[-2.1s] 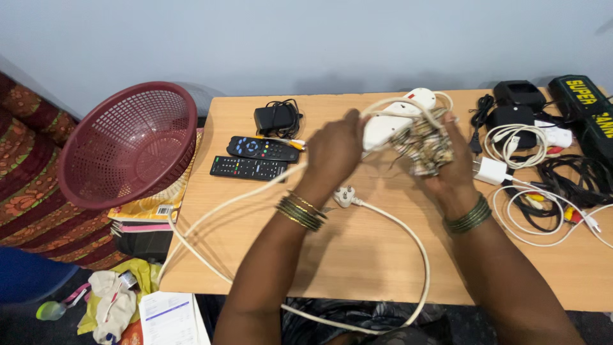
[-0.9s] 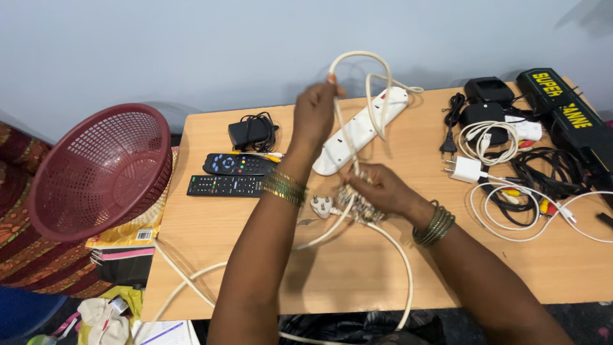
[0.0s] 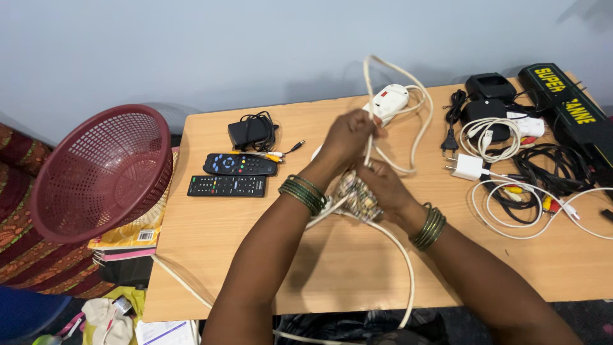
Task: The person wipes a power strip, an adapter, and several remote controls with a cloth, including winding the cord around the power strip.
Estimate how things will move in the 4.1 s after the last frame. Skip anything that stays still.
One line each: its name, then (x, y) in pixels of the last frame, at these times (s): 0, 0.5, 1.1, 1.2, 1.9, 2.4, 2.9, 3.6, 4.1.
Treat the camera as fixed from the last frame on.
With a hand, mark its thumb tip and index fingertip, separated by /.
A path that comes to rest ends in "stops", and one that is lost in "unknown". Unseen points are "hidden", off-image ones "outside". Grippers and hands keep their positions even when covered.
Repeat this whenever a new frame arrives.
white power strip with cord: (375, 111) (370, 114) (357, 128) (361, 130) (361, 121) (357, 130) (356, 137) (364, 146) (357, 147)
checked cloth: (357, 196) (358, 205) (355, 205) (359, 199) (351, 207) (374, 182) (368, 180) (368, 183) (401, 163)
left hand: (372, 122)/(379, 126) (363, 114)/(373, 119) (328, 89)/(342, 95) (336, 100)/(353, 106) (372, 135)/(381, 144) (381, 169)/(376, 146) (347, 214)/(346, 217) (189, 288)/(181, 285) (305, 165)/(308, 166)
right hand: (356, 162)/(347, 173) (346, 170)/(342, 190) (345, 172)/(342, 190) (351, 166)/(345, 182) (348, 178)/(336, 182) (384, 140)/(370, 152) (379, 140)/(372, 157) (381, 145)/(370, 154) (409, 127)/(404, 139)

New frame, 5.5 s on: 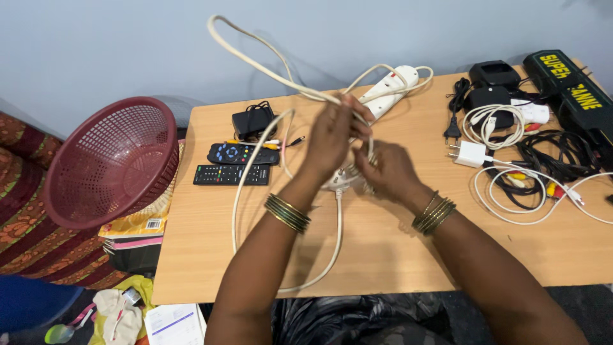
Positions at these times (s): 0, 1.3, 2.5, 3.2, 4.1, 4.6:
white power strip with cord: (378, 101) (395, 90) (363, 109) (360, 109) (360, 110) (364, 107)
checked cloth: (356, 176) (367, 176) (374, 146) (379, 145) (375, 151) (378, 153)
left hand: (347, 99)/(363, 115) (371, 110)/(386, 128) (267, 74)/(303, 82) (268, 85)/(288, 94) (216, 92)/(244, 90) (317, 111)/(330, 111)
right hand: (355, 152)/(363, 164) (361, 147)/(359, 146) (377, 126)/(385, 135) (380, 130)/(389, 132) (371, 134)/(384, 141) (373, 134)/(386, 144)

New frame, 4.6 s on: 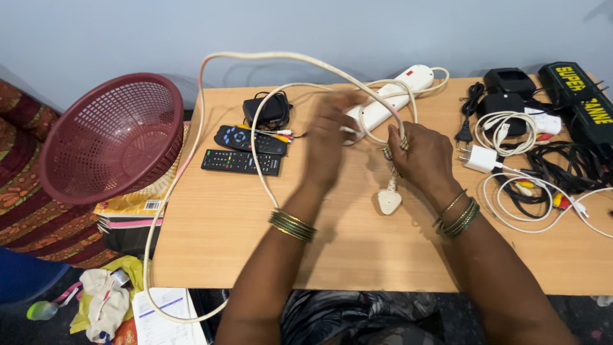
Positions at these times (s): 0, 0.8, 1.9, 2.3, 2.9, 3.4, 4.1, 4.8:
checked cloth: (392, 150) (374, 165) (378, 161) (355, 179) (368, 167) (358, 183) (365, 172) (365, 170)
left hand: (339, 102)/(351, 103) (373, 123)/(381, 129) (337, 135)/(360, 140) (322, 132)/(340, 142) (306, 133)/(321, 141) (292, 130)/(307, 138) (291, 126)/(308, 136) (297, 131)/(316, 139)
right hand: (389, 131)/(401, 143) (364, 165)/(370, 160) (372, 151)/(376, 150) (355, 180)/(348, 172) (353, 173)/(357, 163) (354, 188)/(358, 182) (362, 173)/(355, 165) (358, 171)/(359, 166)

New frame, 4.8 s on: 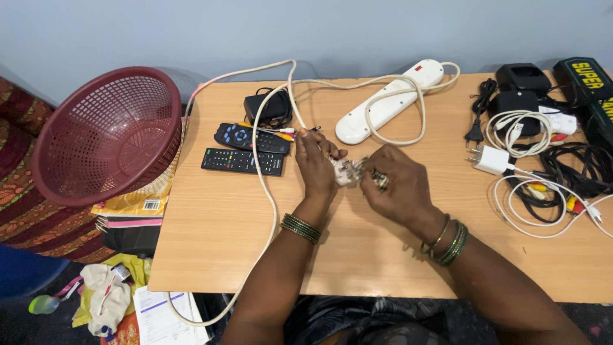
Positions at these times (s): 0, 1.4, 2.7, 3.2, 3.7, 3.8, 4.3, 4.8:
white power strip with cord: (390, 102) (388, 100) (406, 119) (392, 160) (376, 24) (356, 27) (369, 140) (371, 116)
checked cloth: (372, 175) (390, 242) stops
left hand: (300, 132)/(320, 140) (377, 142)/(379, 136) (359, 154)/(366, 113) (324, 179)/(344, 131) (336, 109)/(309, 63) (323, 106)/(300, 63) (312, 152)/(331, 116) (380, 140)/(338, 124)
right hand: (364, 175)/(364, 169) (408, 137)/(418, 139) (413, 128)/(407, 122) (457, 110)/(443, 98) (391, 148)/(390, 138) (388, 153)/(387, 141) (424, 130)/(414, 114) (378, 166)/(362, 150)

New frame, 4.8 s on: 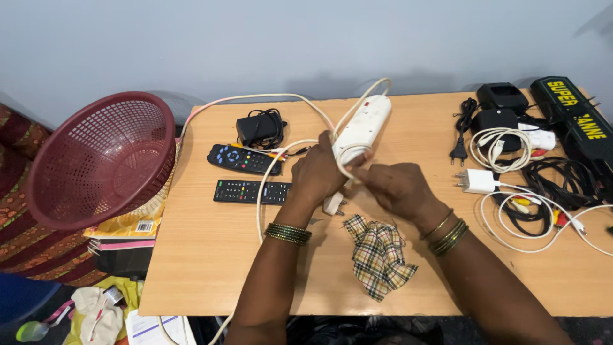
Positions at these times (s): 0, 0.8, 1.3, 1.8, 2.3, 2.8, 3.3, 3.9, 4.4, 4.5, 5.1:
white power strip with cord: (359, 134) (363, 157) (330, 159) (321, 161) (345, 160) (351, 84) (386, 130) (384, 142) (390, 157) (396, 152) (398, 158)
left hand: (368, 158)/(328, 142) (338, 156)/(330, 145) (309, 151)/(301, 137) (293, 151)/(288, 137) (292, 143)/(293, 139) (327, 109)/(296, 85) (363, 169)/(365, 146) (363, 171)/(363, 149) (354, 142)/(358, 130) (353, 137)/(355, 124) (357, 129)/(363, 107)
right hand: (367, 183)/(350, 168) (411, 132)/(422, 123) (411, 132)/(418, 132) (405, 140)/(410, 132) (408, 133)/(403, 127) (364, 175)/(360, 158) (365, 175)/(367, 169) (394, 166)/(390, 156) (398, 172)/(397, 131) (404, 168)/(403, 128) (399, 168)/(405, 130)

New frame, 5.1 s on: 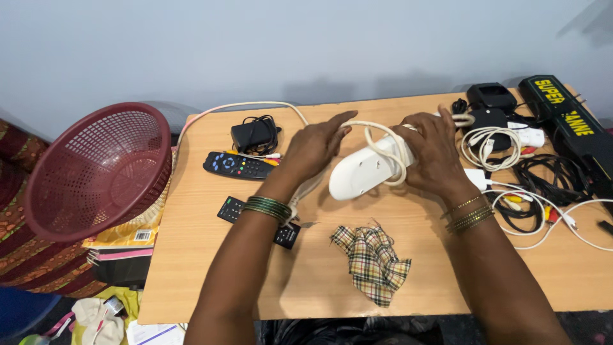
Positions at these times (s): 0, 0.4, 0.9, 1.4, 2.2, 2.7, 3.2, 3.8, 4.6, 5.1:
white power strip with cord: (388, 158) (388, 127) (401, 119) (402, 114) (420, 99) (397, 133) (375, 158) (394, 118) (379, 125) (393, 115)
left hand: (346, 131)/(351, 109) (364, 186)/(355, 165) (330, 231)/(339, 204) (345, 181)/(342, 159) (351, 205)/(353, 164) (373, 191)/(374, 181) (346, 151)/(345, 129) (235, 247)/(239, 239) (97, 206)/(83, 203) (86, 209)/(79, 194)
right hand: (390, 167)/(393, 130) (380, 157)/(408, 110) (387, 144)/(422, 110) (385, 140)/(424, 112) (402, 131)/(443, 105) (409, 133)/(409, 113) (371, 172)/(390, 135) (384, 138)/(425, 114) (382, 143)/(413, 114) (381, 141)/(419, 107)

